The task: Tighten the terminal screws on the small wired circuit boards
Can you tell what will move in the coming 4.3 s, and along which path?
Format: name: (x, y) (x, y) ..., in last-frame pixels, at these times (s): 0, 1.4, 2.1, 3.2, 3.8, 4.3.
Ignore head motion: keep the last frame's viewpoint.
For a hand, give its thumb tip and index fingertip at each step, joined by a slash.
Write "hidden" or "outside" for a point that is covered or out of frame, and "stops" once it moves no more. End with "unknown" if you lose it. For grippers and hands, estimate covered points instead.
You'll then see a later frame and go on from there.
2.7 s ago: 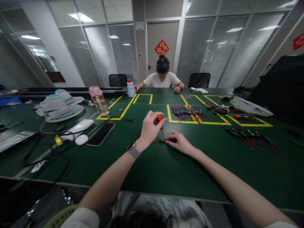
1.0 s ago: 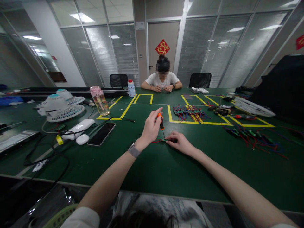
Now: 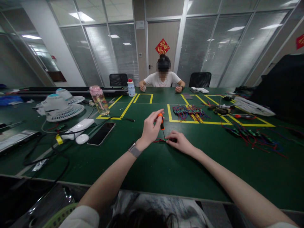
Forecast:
left hand: (162, 117)/(165, 110) (168, 119)/(170, 115) (165, 118)/(169, 113) (164, 118)/(169, 112) (162, 116)/(166, 110) (163, 116)/(165, 112)

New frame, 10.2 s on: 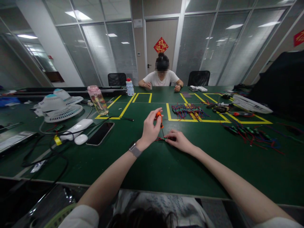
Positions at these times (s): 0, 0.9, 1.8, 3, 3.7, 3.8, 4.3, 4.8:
left hand: (161, 117)/(163, 109) (164, 117)/(162, 114) (162, 116)/(164, 109) (158, 115)/(163, 111) (164, 117)/(165, 113) (164, 117)/(164, 116) (165, 118)/(165, 116) (163, 117)/(166, 113)

